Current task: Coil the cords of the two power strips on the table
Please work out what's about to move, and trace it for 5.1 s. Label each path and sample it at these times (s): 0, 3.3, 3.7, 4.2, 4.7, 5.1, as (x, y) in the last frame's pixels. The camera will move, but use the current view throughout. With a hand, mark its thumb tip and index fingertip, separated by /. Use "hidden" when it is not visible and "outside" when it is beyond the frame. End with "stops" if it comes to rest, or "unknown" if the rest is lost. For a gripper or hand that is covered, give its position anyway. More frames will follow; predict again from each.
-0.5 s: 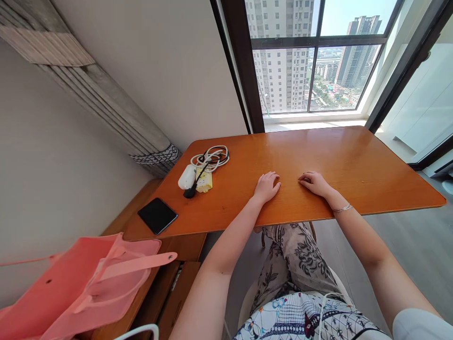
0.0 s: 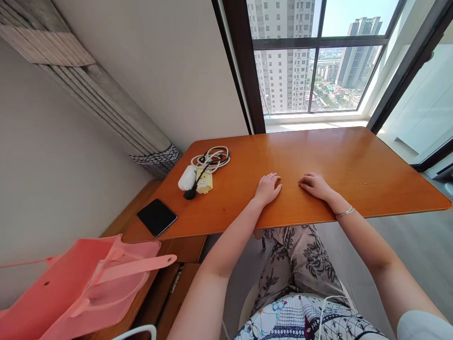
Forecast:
left hand: (280, 185)/(280, 180) (281, 186)/(281, 180) (281, 186)/(281, 180) (255, 171)/(252, 161) (214, 180)/(194, 174) (213, 177)/(200, 175)
right hand: (300, 184)/(298, 184) (360, 123)/(349, 110) (310, 160)/(307, 162) (302, 174)/(299, 174) stops

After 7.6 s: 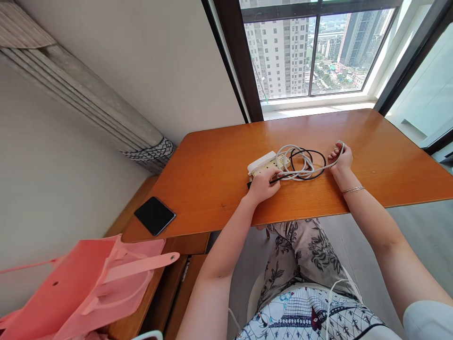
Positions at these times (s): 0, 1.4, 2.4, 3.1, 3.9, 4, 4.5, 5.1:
white power strip with white cord: (261, 161) (258, 164) (238, 167) stops
yellow power strip with black cord: (269, 168) (271, 170) (253, 174) (250, 176) stops
left hand: (277, 183)/(283, 175) (283, 161)/(282, 154) (259, 151)/(254, 149) (260, 156)/(254, 150) (262, 156)/(256, 151) (263, 156)/(257, 151) (266, 157)/(262, 152) (274, 165)/(269, 152)
right hand: (341, 140)/(338, 145) (317, 146)/(316, 149) (307, 154)/(306, 153) (299, 168)/(292, 169) (295, 173)/(290, 171) (298, 167)/(293, 166) (305, 157)/(305, 156) (306, 156)/(304, 156)

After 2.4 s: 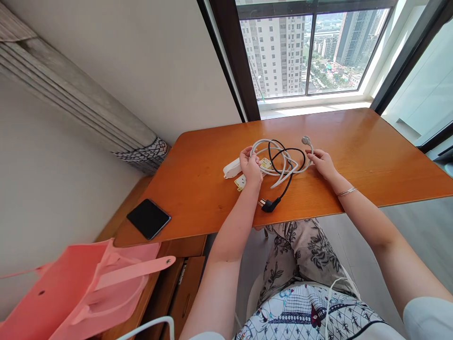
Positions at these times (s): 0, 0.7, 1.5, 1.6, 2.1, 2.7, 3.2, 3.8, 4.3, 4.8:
left hand: (256, 151)/(251, 149) (258, 155)/(251, 150) (260, 156)/(253, 151) (261, 156)/(254, 151) (264, 157)/(259, 152) (272, 165)/(267, 152) (264, 161)/(256, 148) (261, 151)/(256, 146) (261, 154)/(255, 146) (265, 161)/(260, 147)
right hand: (305, 154)/(304, 153) (297, 168)/(290, 169) (293, 172)/(288, 171) (297, 167)/(291, 166) (303, 156)/(303, 155) (304, 155)/(302, 155) (301, 158)/(301, 155) (300, 159)/(301, 151) (301, 166)/(302, 165) (302, 161)/(301, 159)

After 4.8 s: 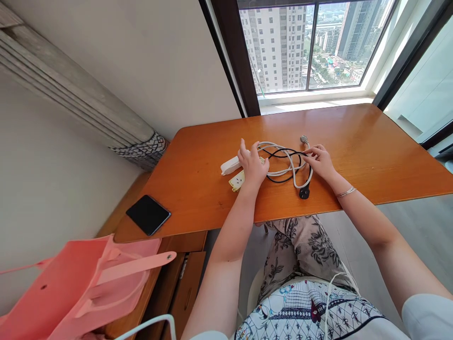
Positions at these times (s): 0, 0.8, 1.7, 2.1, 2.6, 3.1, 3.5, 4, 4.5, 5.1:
white power strip with white cord: (233, 164) (236, 163) (239, 163) stops
left hand: (265, 157)/(260, 143) (300, 191)/(303, 184) (285, 168)/(291, 168) (296, 184)/(299, 186) (297, 176)/(298, 178) (266, 160)/(260, 151) (263, 161)/(261, 155) (270, 160)/(266, 150) (270, 157)/(265, 147) (269, 158)/(268, 144)
right hand: (302, 157)/(302, 155) (305, 153)/(303, 153) (304, 156)/(307, 157) (309, 150)/(310, 154) (318, 141)/(315, 144) (318, 142)/(316, 145) (317, 142)/(314, 145) (314, 143)/(309, 146) (309, 146)/(305, 153) (313, 144)/(309, 150)

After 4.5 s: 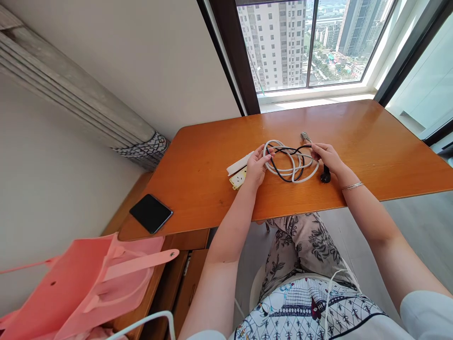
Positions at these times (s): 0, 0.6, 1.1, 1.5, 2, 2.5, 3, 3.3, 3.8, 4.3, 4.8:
left hand: (270, 155)/(265, 146) (269, 156)/(267, 142) (265, 160)/(270, 143) (263, 159)/(268, 144) (261, 158)/(265, 142) (261, 159)/(267, 144) (261, 161)/(268, 143) (261, 160)/(268, 141) (261, 159)/(266, 141) (260, 158)/(268, 146) (261, 155)/(263, 143)
right hand: (309, 144)/(305, 151) (313, 141)/(309, 147) (293, 158)/(293, 162) (285, 160)/(283, 157) (308, 187)/(314, 182) (292, 169)/(293, 159) (290, 163)/(289, 150) (288, 161)/(287, 155) (290, 159)/(290, 152) (286, 141)/(283, 157) (313, 125)/(315, 119)

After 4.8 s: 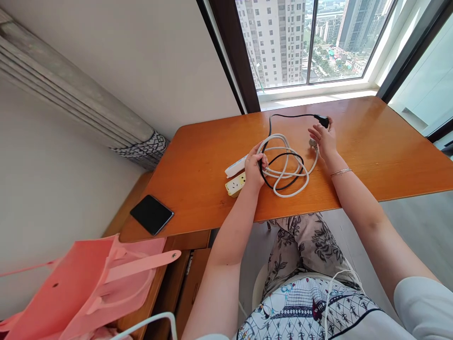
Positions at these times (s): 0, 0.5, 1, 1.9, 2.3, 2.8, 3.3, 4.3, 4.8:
left hand: (263, 154)/(264, 142) (263, 146)/(261, 150) (266, 144)/(263, 150) (254, 144)/(256, 150) (256, 144)/(256, 150) (257, 146)/(257, 150) (259, 144)/(258, 150) stops
right hand: (314, 122)/(317, 116) (300, 138)/(303, 124) (278, 143)/(280, 148) (313, 164)/(305, 162) (389, 137)/(375, 129) (372, 130)/(386, 118) (292, 155)/(294, 155) (294, 151)/(305, 157) (288, 156)/(291, 162)

